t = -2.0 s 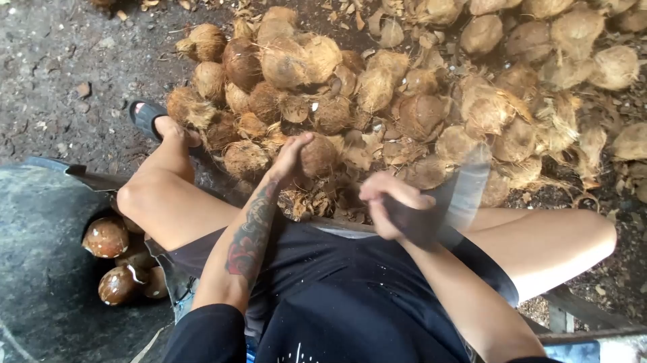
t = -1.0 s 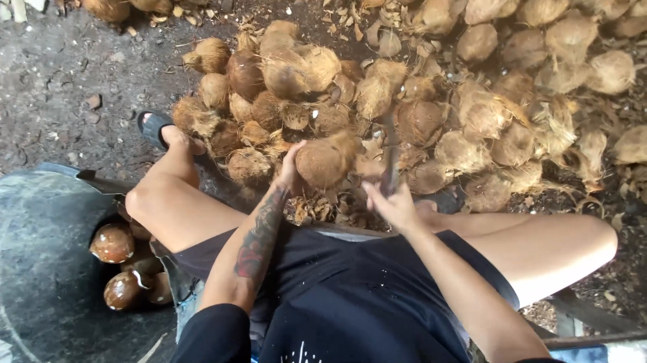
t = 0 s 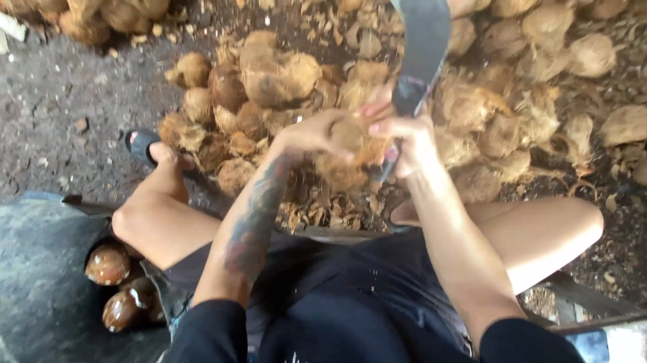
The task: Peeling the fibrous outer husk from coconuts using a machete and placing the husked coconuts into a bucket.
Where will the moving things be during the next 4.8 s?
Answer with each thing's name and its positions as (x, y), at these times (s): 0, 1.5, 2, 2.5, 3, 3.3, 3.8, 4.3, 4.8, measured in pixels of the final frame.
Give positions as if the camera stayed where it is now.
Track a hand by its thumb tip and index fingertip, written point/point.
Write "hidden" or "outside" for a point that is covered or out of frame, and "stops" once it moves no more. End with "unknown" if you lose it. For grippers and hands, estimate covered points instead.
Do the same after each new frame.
curved machete: (419, 71) (566, 61) (582, 79) (352, 153) (320, 178) (319, 191) (403, 227) (347, 153) (353, 194)
brown coconut: (346, 153) (305, 164) (282, 145) (291, 163) (284, 159) (285, 162) (291, 171) (292, 168) (277, 163)
left hand: (354, 171)/(369, 134) (289, 139)/(312, 145) (261, 121)/(296, 125) (271, 139)/(292, 140) (261, 136)/(284, 137) (266, 141)/(285, 143) (277, 148)/(295, 151) (269, 147)/(293, 144) (259, 133)/(285, 135)
right hand: (374, 123)/(374, 103) (545, 104)/(560, 95) (553, 95)/(564, 86) (332, 204)/(332, 202) (329, 223)/(334, 228) (329, 224)/(329, 204) (328, 234)/(334, 239) (343, 197)/(343, 194) (353, 223)/(356, 224)

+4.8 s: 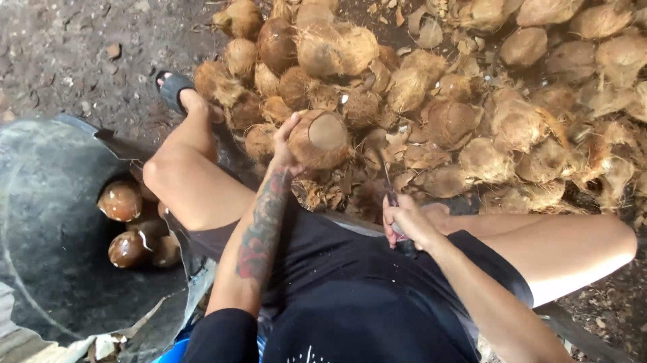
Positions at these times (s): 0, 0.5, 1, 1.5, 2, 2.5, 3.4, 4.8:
curved machete: (389, 190) (373, 188) (363, 187) (394, 206) (367, 185) (347, 180) (392, 172) (465, 137)
brown coconut: (318, 140) (321, 141) (323, 142) (327, 145) (335, 137) (327, 130) (323, 125) (385, 178)
left hand: (309, 105)/(332, 113) (305, 114)/(324, 115) (305, 117)/(322, 113) (318, 125)/(322, 126) (342, 144)/(333, 107) (319, 111)/(326, 98) (297, 102)/(325, 101) (368, 169)/(364, 156)
right hand: (383, 218)/(385, 220) (373, 216)/(373, 217) (368, 212)/(363, 213) (372, 202)/(378, 218) (359, 225)/(362, 224) (365, 231)/(374, 227) (385, 202)/(385, 203) (397, 188)/(399, 204)

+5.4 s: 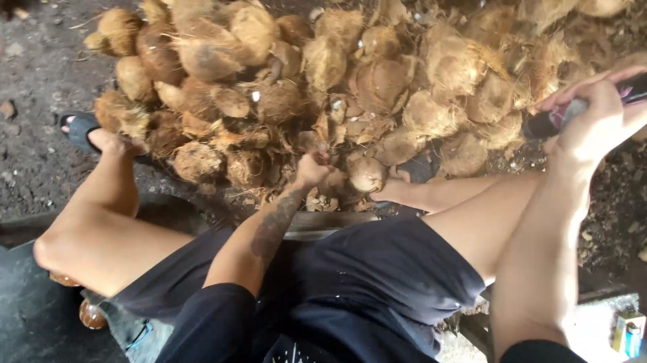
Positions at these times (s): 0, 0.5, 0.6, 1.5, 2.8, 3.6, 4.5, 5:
curved machete: (617, 96) (630, 86) (634, 72) (444, 206) (395, 262) (424, 316) (417, 236) (336, 174)
brown coconut: (367, 173) (367, 174) (366, 171) (242, 149) (244, 157) (254, 160) (246, 152) (235, 153)
left hand: (333, 169)/(328, 161) (380, 164)/(359, 156) (377, 160)/(370, 156) (214, 135)/(235, 128) (219, 145)/(242, 138) (231, 153)/(254, 136) (219, 139)/(245, 131) (219, 143)/(222, 123)
right hand: (579, 96)/(610, 77) (591, 83)/(572, 85) (578, 81)/(606, 68) (299, 237)/(314, 241) (287, 246)/(281, 250) (296, 301)/(296, 315) (296, 256)/(304, 258) (296, 228)/(303, 234)

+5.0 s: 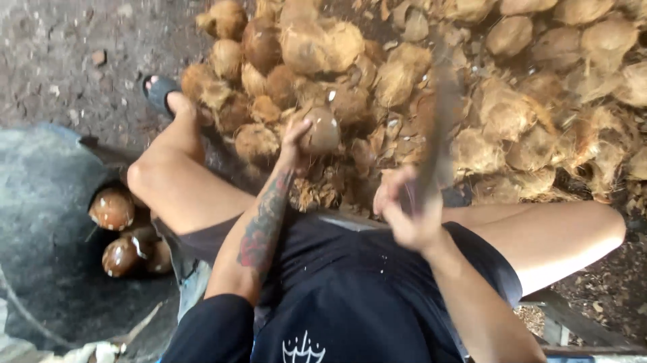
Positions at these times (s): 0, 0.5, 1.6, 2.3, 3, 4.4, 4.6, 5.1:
curved machete: (435, 151) (364, 180) (367, 172) (359, 186) (375, 190) (491, 286) (371, 192) (383, 213)
brown coconut: (317, 131) (326, 132) (322, 139) (318, 143) (322, 147) (324, 146) (322, 143) (321, 151)
left hand: (312, 117)/(309, 106) (310, 132)/(314, 104) (312, 119)/(321, 120) (307, 120)/(322, 121) (316, 129)/(324, 120) (316, 125)/(325, 123) (310, 120)/(325, 122) (317, 123)/(321, 132)
right hand: (380, 195)/(390, 199) (357, 217)/(359, 214) (363, 200)/(365, 183) (361, 215)/(360, 214) (373, 219)/(376, 223) (380, 253)/(387, 257) (370, 222)/(371, 222) (374, 213)/(379, 219)

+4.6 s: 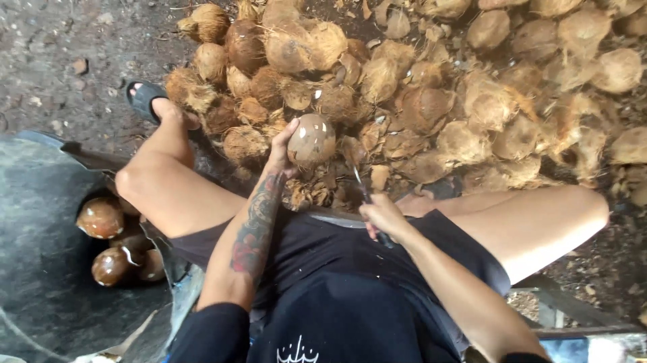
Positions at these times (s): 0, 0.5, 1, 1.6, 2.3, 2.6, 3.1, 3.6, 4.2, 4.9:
curved machete: (362, 187) (375, 205) (475, 189) (433, 158) (481, 198) (344, 171) (513, 256) (354, 164) (363, 176) (368, 185)
right hand: (362, 216)/(363, 216) (365, 205)/(371, 211) (375, 228)/(379, 237) (363, 206)/(370, 216) (379, 226)/(389, 233) (354, 213)/(359, 217) (380, 243)/(397, 249) (343, 222)/(352, 219) (368, 209)/(371, 189) (365, 212)/(368, 214)

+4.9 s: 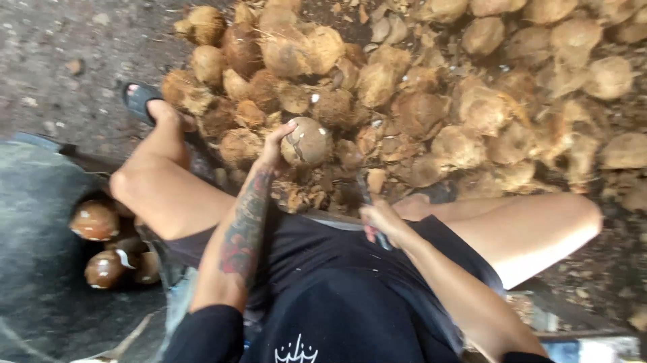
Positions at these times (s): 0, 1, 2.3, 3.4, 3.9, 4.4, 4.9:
curved machete: (365, 192) (441, 162) (333, 183) (337, 174) (502, 162) (479, 256) (359, 166)
brown coconut: (304, 142) (309, 160) (304, 141) (309, 138) (310, 151) stops
left hand: (295, 123)/(308, 126) (301, 133)/(312, 141) (306, 143)/(291, 115) (298, 118)/(309, 129) (292, 129)/(311, 131) (304, 129)/(303, 129) (299, 127)/(303, 126)
right hand: (362, 219)/(365, 221) (379, 220)/(385, 231) (343, 220)/(340, 218) (339, 233)/(345, 239) (393, 229)/(410, 233) (362, 241)/(373, 260) (355, 206)/(357, 206)

